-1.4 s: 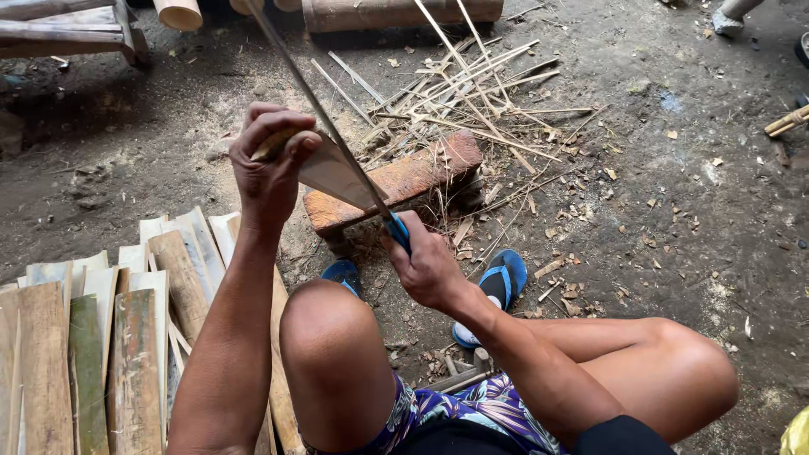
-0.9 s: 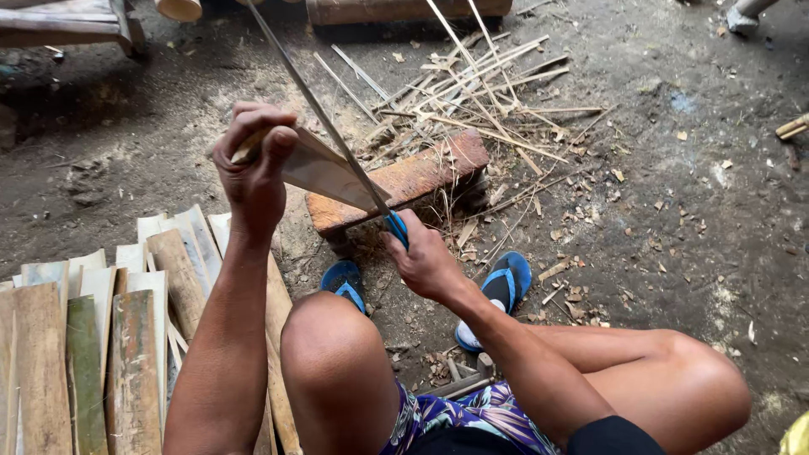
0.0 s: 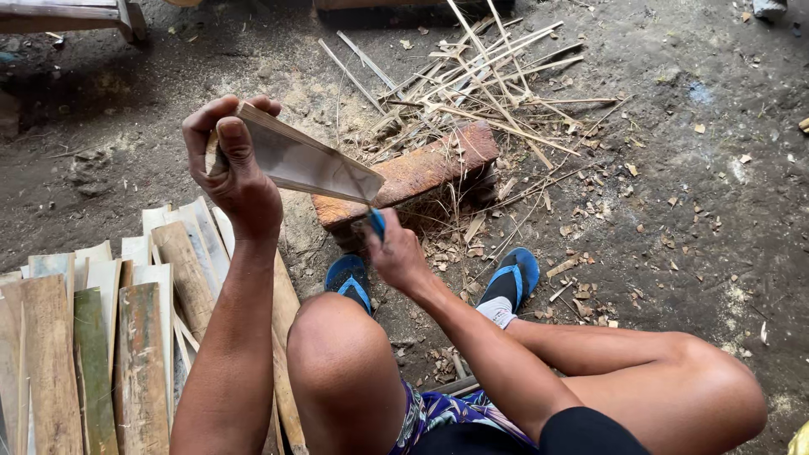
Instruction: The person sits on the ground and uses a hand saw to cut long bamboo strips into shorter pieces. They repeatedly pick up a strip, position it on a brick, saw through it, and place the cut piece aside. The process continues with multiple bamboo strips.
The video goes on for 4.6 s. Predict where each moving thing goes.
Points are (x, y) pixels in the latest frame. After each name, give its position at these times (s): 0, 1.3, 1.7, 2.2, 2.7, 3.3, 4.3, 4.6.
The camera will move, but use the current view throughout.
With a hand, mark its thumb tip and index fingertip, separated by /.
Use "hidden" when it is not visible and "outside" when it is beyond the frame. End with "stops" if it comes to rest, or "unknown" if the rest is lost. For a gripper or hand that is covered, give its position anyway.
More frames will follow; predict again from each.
machete with blue handle: (356, 185) (307, 143) (330, 157) (383, 198) (334, 114) (367, 167) (404, 211) (406, 199)
split bamboo strip: (301, 159) (298, 148) (300, 145) (297, 151) (317, 139) (307, 143) (218, 115) (280, 123)
left hand: (229, 128)/(233, 107) (296, 137)/(256, 114) (295, 124)/(250, 105) (295, 124)/(251, 108) (323, 88)/(273, 91) (301, 80)/(254, 87) (236, 132)/(174, 129) (308, 149)/(302, 149)
right hand: (373, 231)/(378, 230) (368, 247)/(374, 244) (380, 239)/(385, 242) (400, 246)/(411, 246) (363, 200)/(369, 211) (384, 226)/(391, 230) (416, 251)/(425, 249) (421, 255)/(430, 258)

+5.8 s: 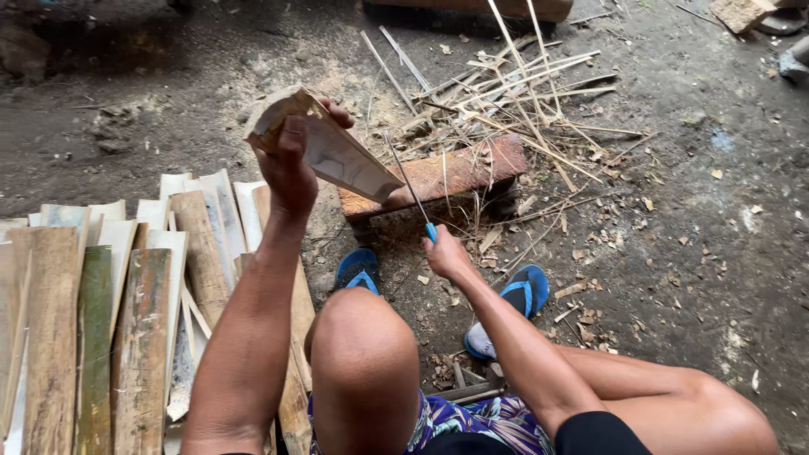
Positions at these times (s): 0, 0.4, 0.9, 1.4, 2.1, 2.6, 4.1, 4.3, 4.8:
machete with blue handle: (410, 187) (389, 184) (408, 180) (367, 151) (402, 192) (387, 188) (362, 165) (355, 189) (354, 185)
split bamboo strip: (329, 152) (321, 146) (317, 141) (315, 133) (288, 124) (287, 125) (310, 327) (312, 322) (318, 319)
left hand: (294, 117)/(318, 103) (277, 116)/(297, 92) (270, 104)/(304, 91) (353, 128)/(291, 93) (317, 116)/(240, 122) (333, 122)/(242, 126) (340, 238)/(352, 241) stops
right hand: (421, 235)/(428, 234) (393, 224)/(397, 221) (417, 234)/(424, 234) (396, 239)/(402, 232) (414, 245)/(423, 245) (394, 226)/(403, 221) (388, 236)/(393, 218) (380, 240)/(387, 231) (378, 238)/(386, 234)

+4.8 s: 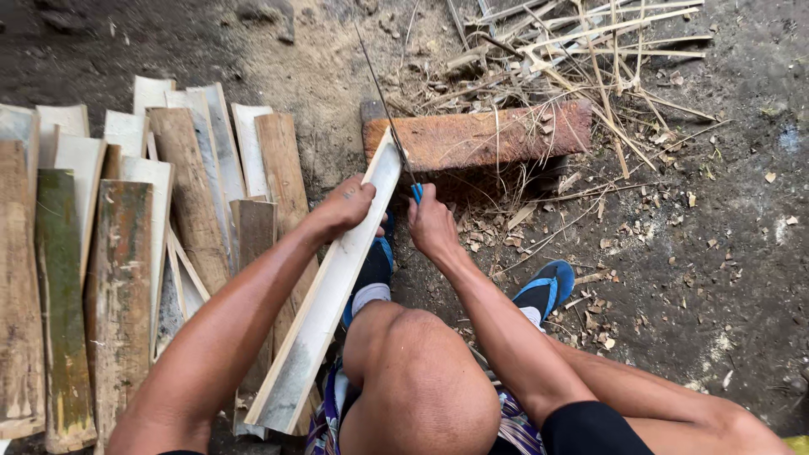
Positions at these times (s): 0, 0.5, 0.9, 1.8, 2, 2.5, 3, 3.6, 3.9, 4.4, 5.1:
machete with blue handle: (391, 123) (390, 109) (427, 113) (430, 142) (417, 103) (387, 111) (456, 167) (431, 102) (422, 105) (427, 106) (406, 104)
split bamboo strip: (332, 278) (336, 275) (313, 279) (244, 225) (226, 182) (224, 178) (285, 242) (374, 209) stops
left hand: (368, 184)/(375, 188) (370, 184)/(374, 186) (354, 202)/(348, 165) (353, 176)/(341, 176) (354, 160)/(342, 159) (351, 160)/(343, 164) (348, 211)/(345, 202) (375, 231)/(368, 185) (377, 231)/(370, 185) (374, 233)/(373, 187) (370, 238)/(372, 191)
right hand: (409, 194)/(420, 191) (413, 191)/(423, 190) (417, 197)/(430, 181) (436, 208)/(442, 202) (433, 202)/(444, 186) (419, 201)/(426, 193) (449, 214)/(457, 211) (424, 188)/(433, 184) (419, 187)/(428, 182) (421, 189)/(426, 190) (430, 185)/(433, 193)

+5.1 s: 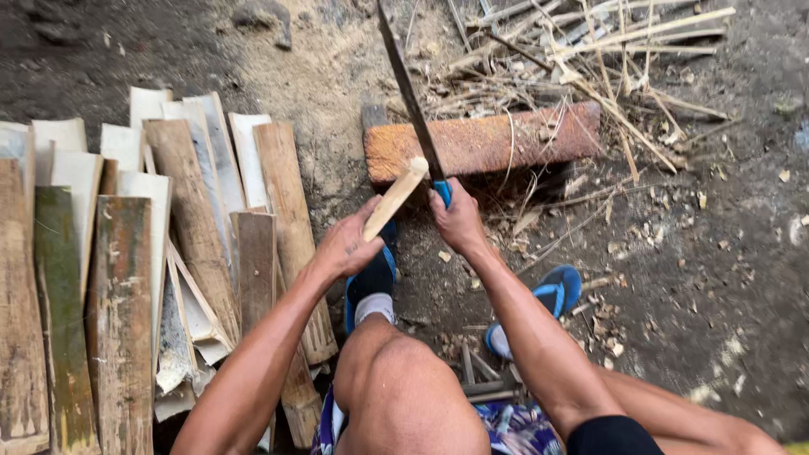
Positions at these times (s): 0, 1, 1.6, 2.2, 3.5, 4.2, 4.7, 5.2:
machete with blue handle: (412, 107) (395, 105) (378, 109) (385, 111) (397, 135) (412, 120) (404, 109) (399, 109)
split bamboo strip: (379, 217) (252, 186) (241, 175) (248, 191) (288, 239) (356, 204) stops
left hand: (375, 249)/(375, 198) (326, 173)/(360, 148) (314, 160)/(360, 146) (321, 168)/(358, 151) (357, 216)/(347, 165) (353, 222)/(355, 199) stops
right hand: (437, 193)/(439, 201) (437, 179)/(447, 178) (442, 172)/(457, 170) (439, 173)/(449, 176) (429, 199)/(439, 199) (428, 211)/(435, 201) (408, 193)/(418, 181) (409, 192)/(415, 183)

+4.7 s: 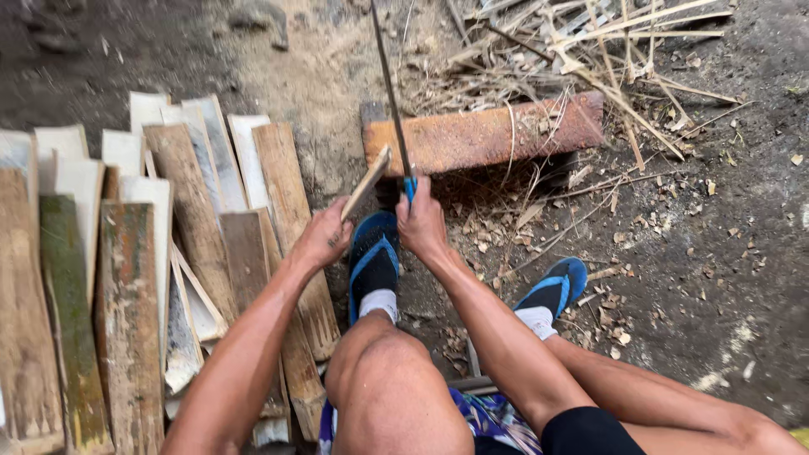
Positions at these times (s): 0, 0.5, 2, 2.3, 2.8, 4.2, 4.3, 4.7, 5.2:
machete with blue handle: (394, 107) (389, 108) (426, 164) (439, 160) (419, 115) (430, 98) (424, 132) (414, 105) (403, 124)
split bamboo strip: (354, 202) (355, 202) (313, 215) (290, 86) (254, 83) (242, 101) (240, 98) (235, 137) (227, 126)
left hand: (348, 220)/(353, 198) (352, 222)/(355, 203) (324, 247)/(293, 216) (374, 166)/(339, 77) (337, 138)/(312, 74) (342, 149)/(312, 93) (338, 145)/(308, 92) (345, 171)/(311, 115) (326, 160)/(291, 109)
right hand: (402, 191)/(411, 179) (403, 190)/(409, 181) (441, 236)/(446, 232) (449, 237)/(455, 224) (433, 187)/(439, 177) (442, 181)/(448, 178) (439, 185)/(444, 184) (438, 192)/(443, 189) (434, 195)/(443, 192)

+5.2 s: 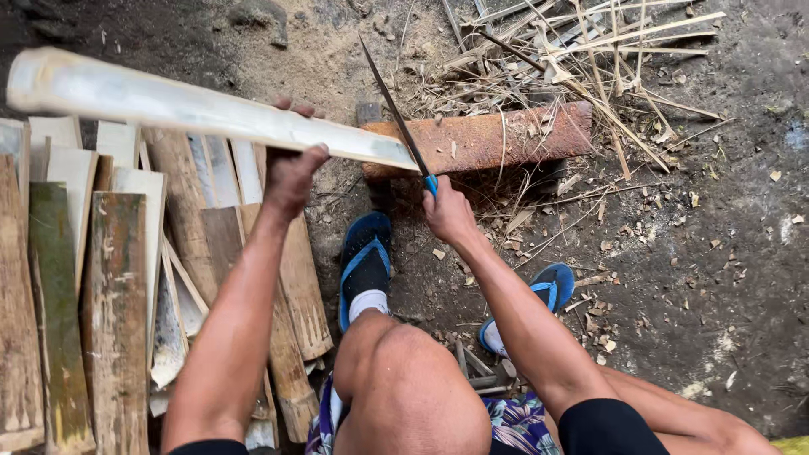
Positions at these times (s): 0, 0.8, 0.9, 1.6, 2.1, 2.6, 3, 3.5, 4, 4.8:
machete with blue handle: (399, 123) (423, 95) (429, 95) (394, 127) (392, 111) (383, 111) (380, 114) (390, 112) (413, 121) (442, 113)
split bamboo strip: (227, 116) (322, 259) (321, 259) (309, 253) (221, 142) (226, 133) (229, 133) (230, 146) (290, 206) (369, 220)
left hand: (323, 153)/(290, 102) (383, 203)/(349, 179) (385, 205)/(355, 180) (384, 212)/(340, 176) (289, 141)/(262, 128) (289, 134)/(265, 122) (290, 130)/(279, 125) (295, 145)/(270, 136) (296, 191)/(301, 188) (363, 247)/(362, 205)
right hand: (428, 192)/(437, 190) (427, 177)/(432, 176) (423, 179)/(431, 174) (418, 196)/(430, 193) (434, 188)/(443, 182) (429, 184)/(439, 181) (431, 180)/(442, 182) (436, 179)/(444, 176) (427, 197)/(440, 197) (428, 192)/(437, 183)

